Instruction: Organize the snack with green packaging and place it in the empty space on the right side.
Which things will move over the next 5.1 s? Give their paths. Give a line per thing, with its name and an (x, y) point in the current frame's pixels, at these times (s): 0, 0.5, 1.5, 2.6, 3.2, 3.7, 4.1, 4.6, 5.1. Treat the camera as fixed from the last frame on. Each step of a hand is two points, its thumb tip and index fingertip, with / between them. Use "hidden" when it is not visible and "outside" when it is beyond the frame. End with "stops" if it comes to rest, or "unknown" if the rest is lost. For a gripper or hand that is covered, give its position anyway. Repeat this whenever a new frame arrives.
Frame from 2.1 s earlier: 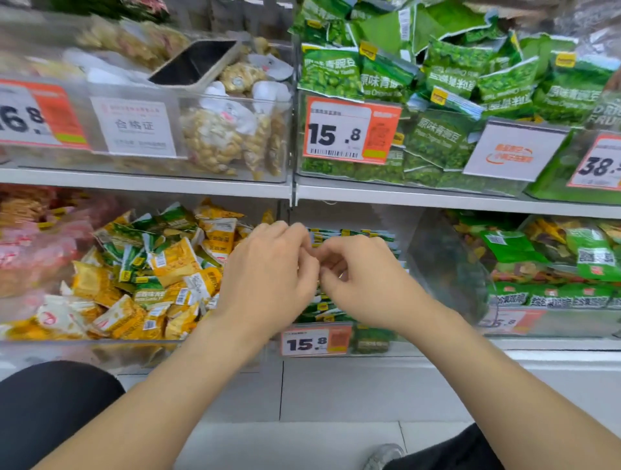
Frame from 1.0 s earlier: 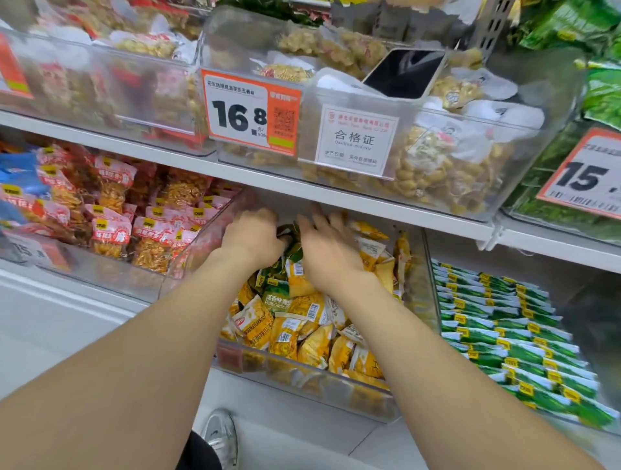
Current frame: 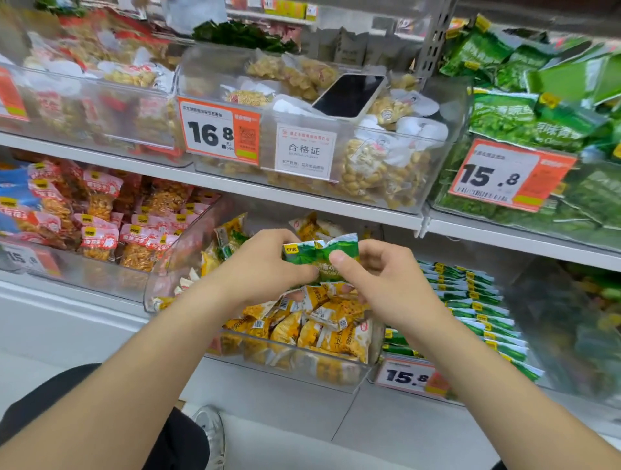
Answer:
green pea snack packets: (321, 254) (369, 263) (500, 311) (512, 361) (527, 327) (540, 299) hidden hidden hidden
left hand: (317, 268)/(310, 259) (372, 262)/(368, 257) (450, 329)/(447, 306) (501, 382)/(476, 360) (501, 381)/(475, 360) (525, 376)/(491, 355) (518, 363)/(489, 334) (516, 363)/(487, 338) (515, 364)/(490, 339)
right hand: (337, 251)/(334, 258) (376, 255)/(377, 258) (480, 322)/(483, 303) (515, 381)/(513, 335) (538, 382)/(522, 386) (561, 311)/(548, 291) (533, 296)/(519, 281) (525, 292)/(514, 284) (485, 287)/(486, 295)

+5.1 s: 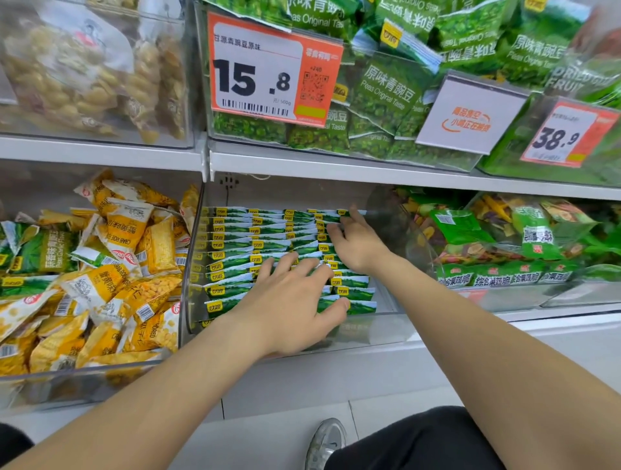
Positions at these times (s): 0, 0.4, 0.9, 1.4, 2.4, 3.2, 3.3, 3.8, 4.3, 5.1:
green pea snack packets: hidden hidden hidden (31, 239) (14, 235) (87, 238) (108, 246) (212, 239) (347, 253) (365, 236)
left hand: (346, 300)/(332, 279) (324, 278)/(315, 271) (85, 246)/(78, 263) (11, 248)/(15, 231) outside (99, 277)/(102, 229) (111, 285)/(119, 236) (237, 279)/(230, 235) (368, 272)/(349, 238) (352, 241)/(352, 229)
right hand: (332, 226)/(338, 233) (319, 232)/(313, 224) (127, 242)/(107, 247) (52, 253)/(55, 219) (28, 228)/(25, 217) (95, 233)/(122, 227) (115, 240)/(141, 237) (219, 244)/(225, 226) (351, 248)/(345, 236) (414, 220)/(412, 214)

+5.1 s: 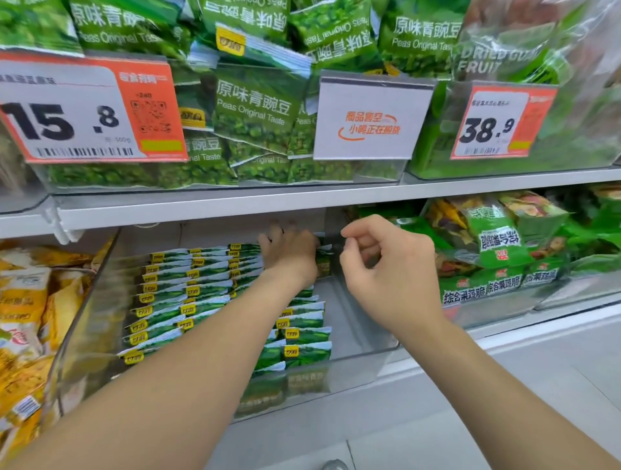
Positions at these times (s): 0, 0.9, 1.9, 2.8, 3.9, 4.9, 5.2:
green pea snack packets: (325, 258) (307, 247) (307, 247) (307, 247) hidden hidden hidden
green pea snack packets: hidden hidden outside outside (14, 331) (323, 263) (335, 267)
left hand: (311, 266)/(310, 253) (190, 310)/(204, 305) outside outside (4, 376)/outside (328, 274)/(317, 255) (333, 270)/(321, 240)
right hand: (352, 241)/(347, 235) (208, 314)/(211, 324) outside outside (23, 349)/(57, 308) (367, 287)/(379, 285) (362, 276)/(377, 274)

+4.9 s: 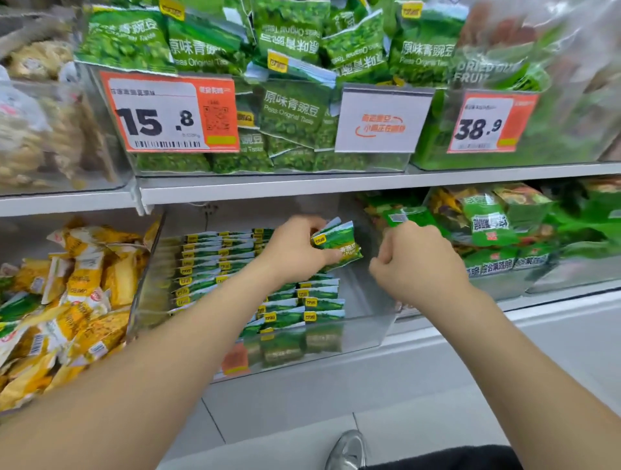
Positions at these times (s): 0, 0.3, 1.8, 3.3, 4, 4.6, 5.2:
green pea snack packets: (337, 243) (347, 250) (336, 248) (312, 244) hidden hidden hidden
left hand: (341, 252)/(332, 237) (345, 251)/(335, 226) (337, 252)/(329, 232) (308, 253)/(290, 259) (320, 283)/(292, 265) (318, 284)/(291, 268) (295, 265)/(288, 263)
right hand: (375, 261)/(385, 260) (371, 253)/(384, 252) (337, 282)/(349, 285) (342, 257)/(332, 244) (350, 256)/(340, 252) (346, 242)/(334, 227) (340, 263)/(338, 253)

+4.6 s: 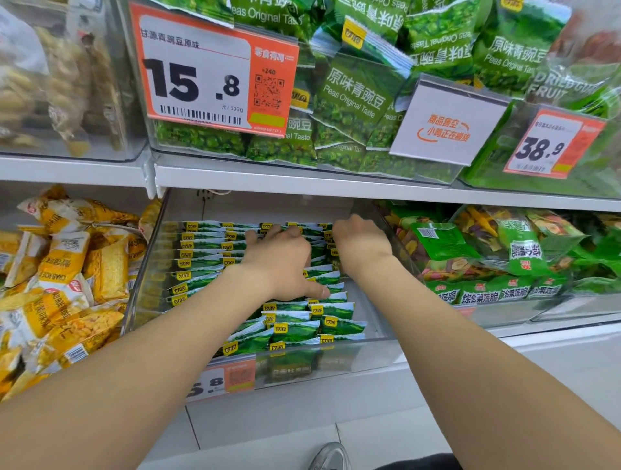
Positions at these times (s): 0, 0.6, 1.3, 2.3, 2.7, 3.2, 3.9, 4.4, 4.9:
green pea snack packets: hidden hidden hidden hidden outside outside outside (97, 275) (100, 259)
left hand: (332, 294)/(302, 271) (305, 269)/(298, 266) (295, 255)/(299, 254) outside outside outside outside/(14, 284) (46, 239)/(64, 232) (126, 318)/(109, 222)
right hand: (362, 250)/(349, 231) (354, 272)/(351, 260) (337, 345)/(328, 263) (31, 311)/(34, 310) outside outside outside/(7, 240) (87, 277)/(119, 237) (84, 279)/(118, 253)

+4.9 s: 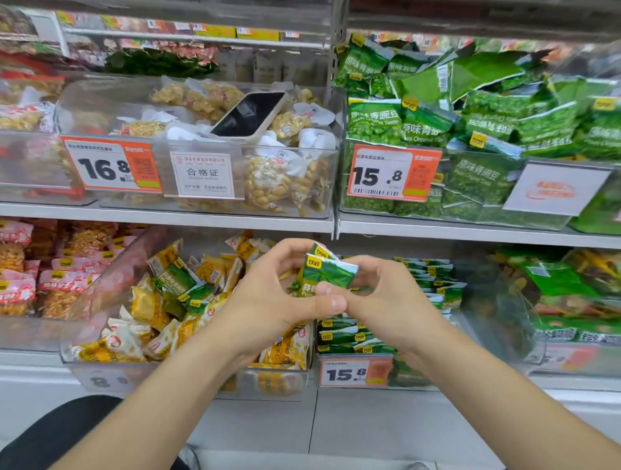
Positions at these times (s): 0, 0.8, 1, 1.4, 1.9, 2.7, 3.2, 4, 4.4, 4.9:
green pea snack packets: (325, 275) (348, 296) (387, 308) (451, 290) (469, 299) (458, 310) stops
green pea snack packets: (180, 281) (180, 281) (180, 281) (180, 281) (180, 281) (180, 281) (180, 281) (214, 293) stops
left hand: (341, 309)/(323, 255) (354, 311)/(357, 279) (392, 330)/(385, 295) (457, 303)/(446, 283) (474, 306)/(454, 284) (448, 295)/(438, 279) (284, 269)/(276, 274) (209, 309)/(196, 282) (208, 310)/(200, 295) (208, 277)/(199, 276)
right hand: (316, 286)/(325, 273) (360, 307)/(362, 289) (386, 314)/(389, 299) (513, 283)/(496, 273) (543, 294)/(523, 289) (497, 302)/(477, 302) (313, 295)/(304, 303) (228, 295)/(223, 299) (232, 294)/(226, 300) (238, 282)/(235, 268)

